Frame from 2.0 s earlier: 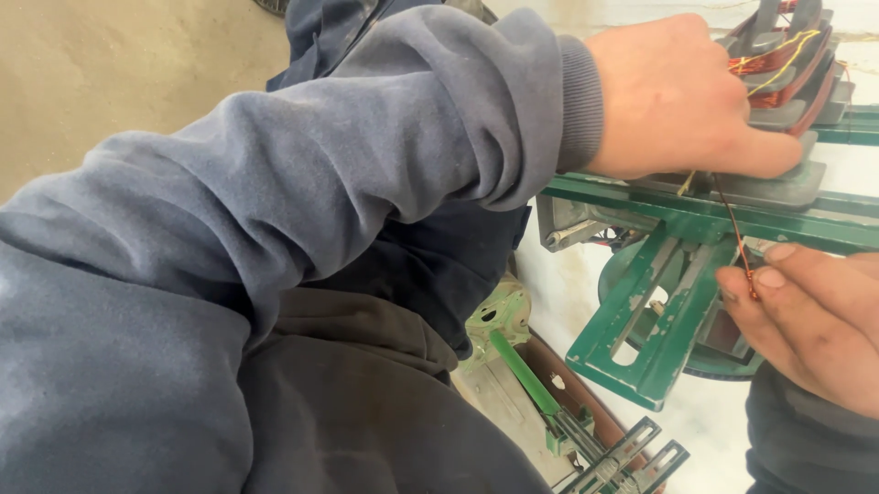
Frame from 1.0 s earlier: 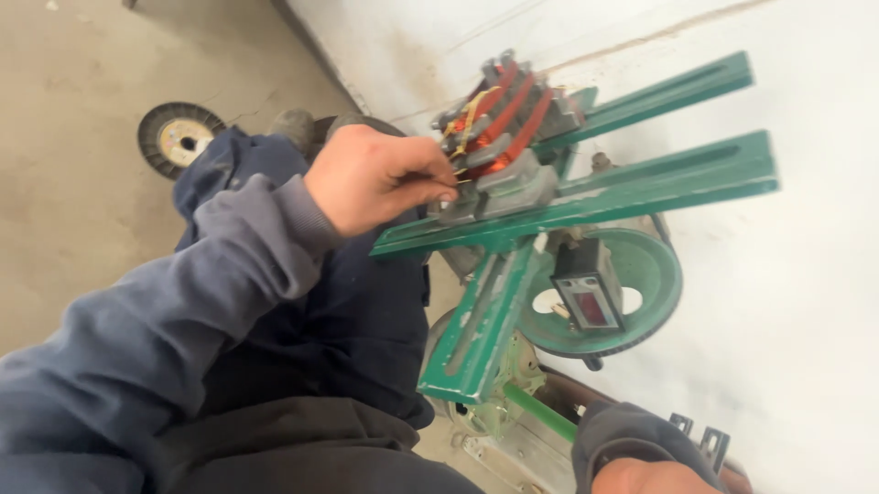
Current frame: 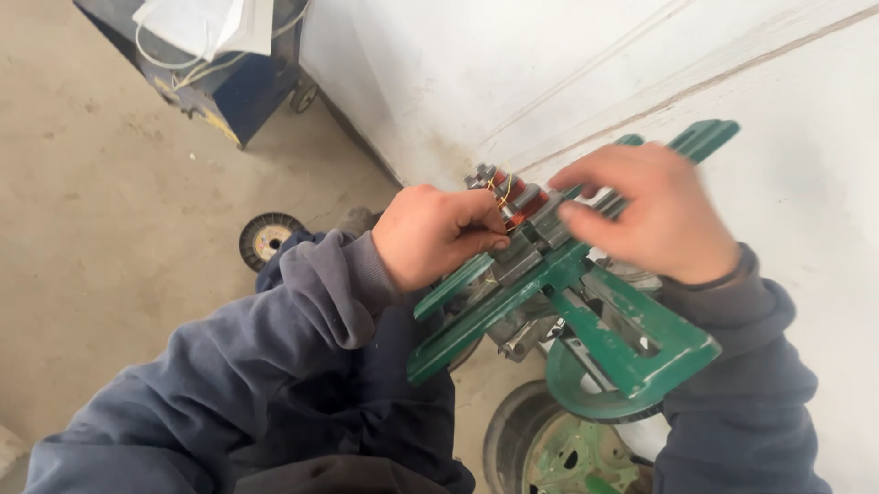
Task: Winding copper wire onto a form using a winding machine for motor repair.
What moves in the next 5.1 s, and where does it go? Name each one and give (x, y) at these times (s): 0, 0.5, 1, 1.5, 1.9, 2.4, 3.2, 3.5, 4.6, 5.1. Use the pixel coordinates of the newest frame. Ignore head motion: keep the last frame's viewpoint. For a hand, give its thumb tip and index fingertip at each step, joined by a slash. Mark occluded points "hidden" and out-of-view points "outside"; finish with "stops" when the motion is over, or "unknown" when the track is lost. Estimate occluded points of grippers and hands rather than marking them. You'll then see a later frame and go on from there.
green winding frame with copper coil form: (549, 261) (561, 276) (573, 262) (575, 269) (575, 276) (573, 277) (565, 280) (569, 281) (591, 283) (591, 283)
left hand: (501, 246)/(496, 234) (510, 238)/(509, 226) (447, 238)/(449, 228) (507, 194)/(522, 212) (516, 248)/(529, 239) (508, 235)/(513, 232) (504, 241)/(513, 226) (510, 245)/(532, 234) (492, 258)/(518, 255) (478, 266)/(502, 264)
right hand: (566, 217)/(556, 191) (515, 243)/(528, 224) (554, 233)/(551, 224) (560, 243)/(560, 232) (543, 246)/(546, 234) (552, 232)/(549, 213) (536, 243)/(546, 234) (533, 233)/(536, 223) (578, 211)/(586, 207) (581, 193)/(593, 196)

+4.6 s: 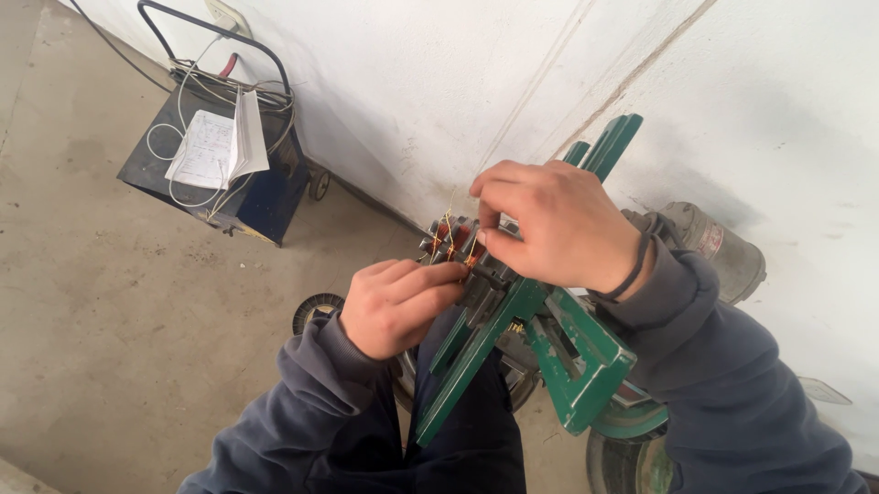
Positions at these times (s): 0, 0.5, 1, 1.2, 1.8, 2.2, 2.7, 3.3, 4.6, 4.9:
left hand: (439, 296)/(454, 288) (431, 307)/(448, 299) (444, 294)/(447, 287) (444, 294)/(452, 287) (451, 265)/(452, 258) (462, 266)/(457, 252) (450, 268)/(451, 259) (448, 262)/(456, 255) (442, 296)/(461, 290) (444, 318)/(454, 308)
right hand: (487, 231)/(493, 224) (492, 212)/(503, 210) (462, 254)/(466, 239) (463, 243)/(468, 233) (469, 250)/(473, 238) (458, 263)/(462, 248) (477, 258)/(441, 228) (483, 250)/(424, 191) (514, 199)/(490, 165) (512, 229)/(496, 172)

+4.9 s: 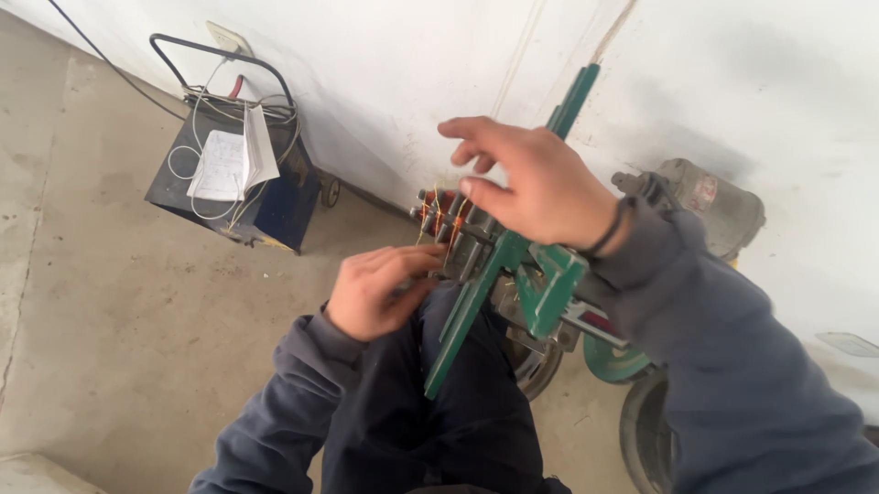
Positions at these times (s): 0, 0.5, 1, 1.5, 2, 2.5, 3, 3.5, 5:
green winding frame with copper coil form: (497, 247) (510, 246) (510, 245) (511, 245) (511, 249) (506, 247) (495, 251) (515, 261) (514, 273)
left hand: (427, 279)/(433, 267) (396, 251)/(403, 230) (373, 264)/(372, 238) (386, 292)/(387, 278) (402, 279)/(404, 272) (423, 296)/(420, 216) (420, 283)/(420, 287) (421, 287)/(423, 308) (393, 279)/(404, 306)
right hand: (471, 182)/(448, 129) (415, 437)/(414, 430) (413, 419)/(413, 410) (415, 406)/(411, 398) (414, 400)/(413, 396) (416, 397)/(413, 394) (444, 403)/(444, 394) (453, 378)/(464, 335) (454, 379)/(470, 344)

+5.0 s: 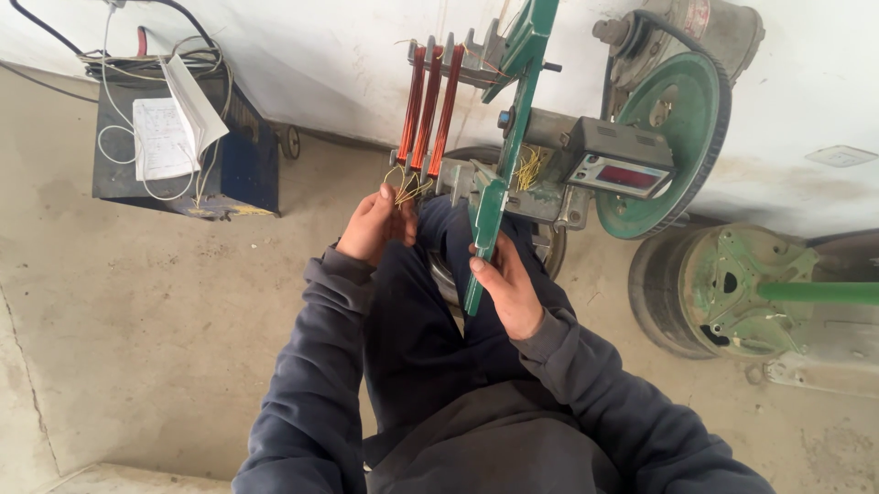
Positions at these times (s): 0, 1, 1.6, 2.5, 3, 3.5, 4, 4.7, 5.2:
green winding frame with copper coil form: (505, 144) (499, 125) (489, 108) stops
red-handled cutting pliers: hidden hidden hidden (706, 249) (450, 272) (428, 232) (424, 230) (416, 222) (413, 221)
bunch of yellow tie wire ends: (407, 188) (403, 183) (374, 195) (396, 184) (399, 195) (395, 181) (389, 177) stops
left hand: (384, 186)/(404, 212) (384, 195)/(389, 223) (365, 191)/(372, 218) (380, 198)/(386, 226) (386, 201)/(398, 230) (385, 192)/(398, 222) (381, 186)/(394, 216) stops
right hand: (476, 263)/(481, 229) (515, 264)/(495, 234) (600, 179)/(619, 165) (702, 256)/(690, 248) (454, 304)/(446, 296) (423, 254)/(406, 244) (415, 249)/(402, 246) (417, 252)/(396, 241) (417, 250)/(393, 241)

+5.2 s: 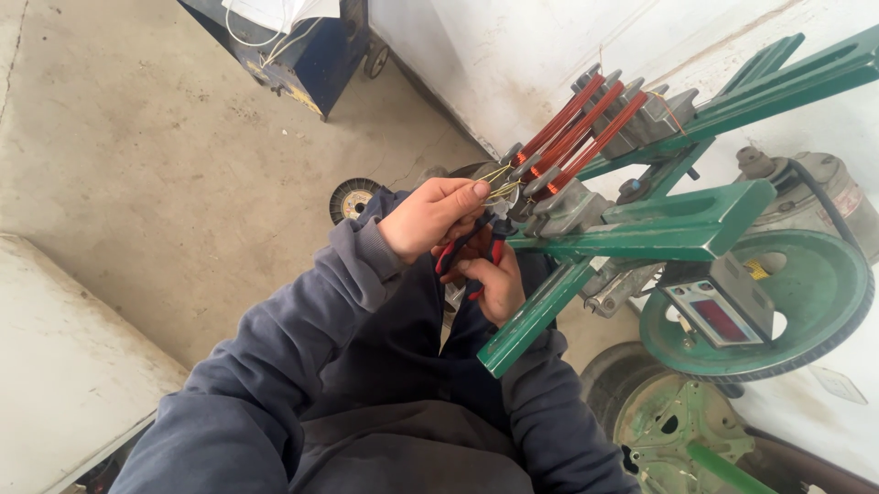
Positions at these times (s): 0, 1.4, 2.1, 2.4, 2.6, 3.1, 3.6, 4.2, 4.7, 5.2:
red-handled cutting pliers: (483, 233) (476, 232) (477, 231) (474, 230) (461, 261) (515, 418) (527, 413) (532, 410) stops
bunch of yellow tie wire ends: (497, 182) (487, 185) (483, 185) (479, 183) (468, 196) hidden hidden hidden (645, 272) (636, 265)
left hand: (482, 185)/(472, 218) (471, 180)/(467, 218) (469, 181)/(463, 218) (464, 177)/(457, 215) (451, 192)/(437, 226) (570, 306)/(548, 302) (622, 255)/(621, 252) (615, 259)/(626, 250) (609, 288)/(643, 252) (596, 286)/(611, 246)
right hand: (468, 262)/(451, 236) (467, 261)/(453, 220) (465, 251)/(459, 223) (461, 255)/(450, 232) (463, 290)/(443, 257) (498, 454)/(493, 427) (523, 439)/(503, 412) (529, 434)/(505, 408) stops

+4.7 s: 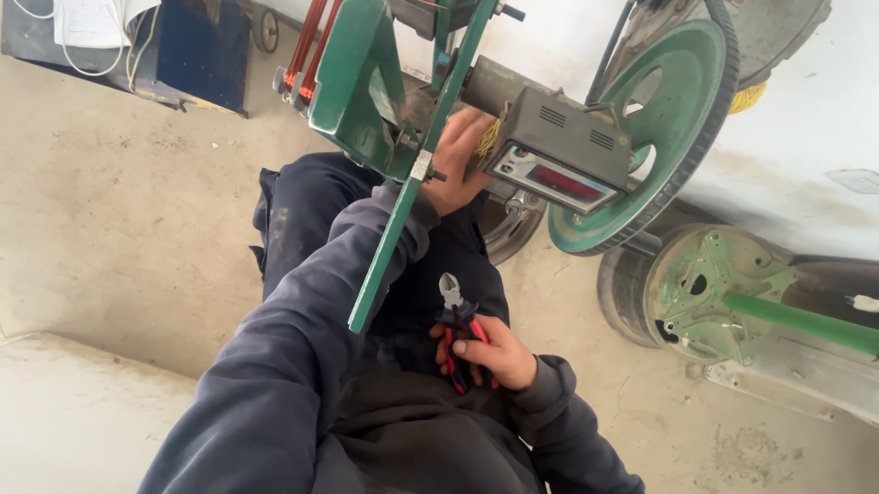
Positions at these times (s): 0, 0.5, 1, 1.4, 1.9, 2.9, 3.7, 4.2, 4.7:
green winding frame with copper coil form: (433, 85) (433, 85) (414, 73) (422, 70) (389, 88) (389, 88) (425, 22) (433, 35) (439, 35)
red-handled cutting pliers: (461, 324) (463, 324) (470, 332) (474, 333) (473, 323) (459, 331) (385, 165) (394, 166) (391, 174)
left hand: (483, 172)/(491, 118) (468, 177)/(468, 128) (356, 166)/(384, 176) (304, 152)/(338, 157) (350, 166)/(349, 145) (322, 173)/(318, 146) (287, 102)/(272, 44) (373, 131)/(367, 55) (376, 131)/(380, 126)
right hand: (460, 347)/(437, 332) (461, 346)/(439, 332) (465, 354)/(447, 338) (470, 349)/(451, 335) (471, 339)/(454, 330) (453, 322)/(438, 321) (380, 186)/(394, 166) (381, 182)/(391, 157) (376, 187)/(385, 158)

